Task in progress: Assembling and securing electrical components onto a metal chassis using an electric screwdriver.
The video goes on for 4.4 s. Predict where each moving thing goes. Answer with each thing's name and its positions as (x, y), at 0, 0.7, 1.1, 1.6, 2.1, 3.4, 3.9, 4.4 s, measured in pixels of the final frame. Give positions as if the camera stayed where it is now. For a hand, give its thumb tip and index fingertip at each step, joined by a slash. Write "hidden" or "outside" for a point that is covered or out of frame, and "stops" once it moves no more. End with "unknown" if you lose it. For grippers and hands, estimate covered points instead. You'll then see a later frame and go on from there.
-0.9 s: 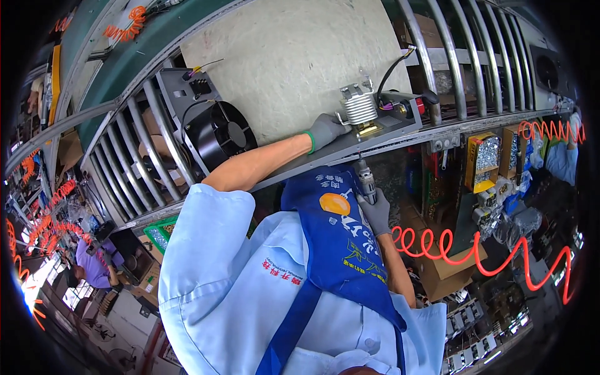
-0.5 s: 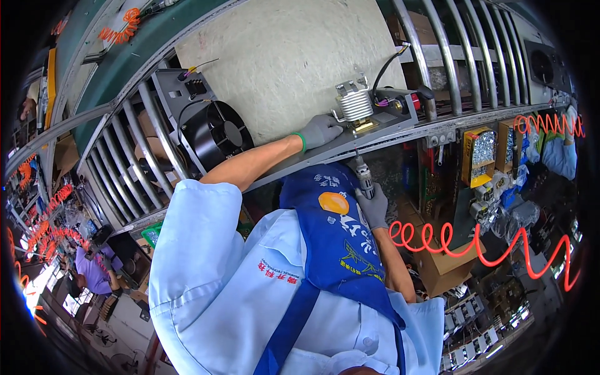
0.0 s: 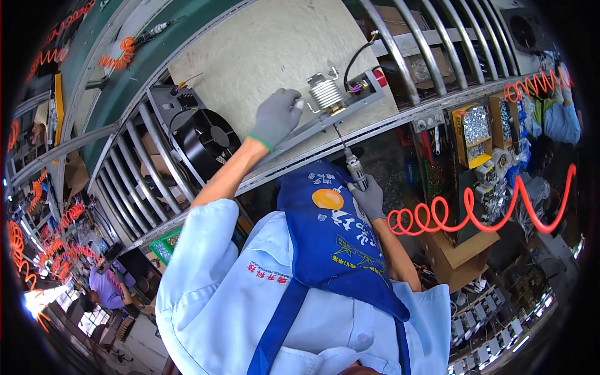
gray metal chassis with fan and coil: (274, 150) (287, 134) (287, 134) (287, 134) (282, 136) (297, 139) (295, 138) (300, 143)
silver power screwdriver with orange coiled hose: (355, 170) (381, 178) (384, 182) (383, 181) (374, 166) (369, 164) stops
left hand: (304, 113)/(302, 108) (340, 126)/(341, 127) (349, 130)/(354, 135) (353, 132)/(353, 134) (333, 123)/(332, 121) (334, 98)/(329, 95) (339, 94)/(332, 93) (351, 98)/(332, 103)
right hand: (351, 184)/(361, 182) (379, 196)/(386, 190) (383, 201)/(390, 194) (381, 197)/(388, 192) (372, 183)/(379, 178) (368, 182)/(374, 177) stops

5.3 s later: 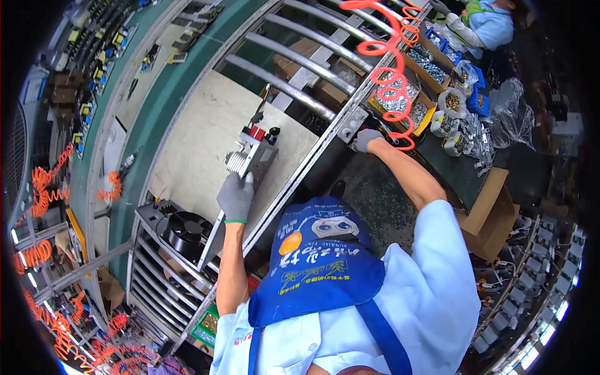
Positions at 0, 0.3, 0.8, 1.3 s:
gray metal chassis with fan and coil: (234, 204) (239, 199) (239, 197) (265, 207)
left hand: (250, 176)/(239, 182) (246, 176)/(234, 185) (250, 167)/(238, 170) (306, 193)/(305, 184)
right hand: (355, 145)/(361, 143) (341, 127)/(341, 122) (374, 238)/(375, 235) (349, 273)/(351, 273)

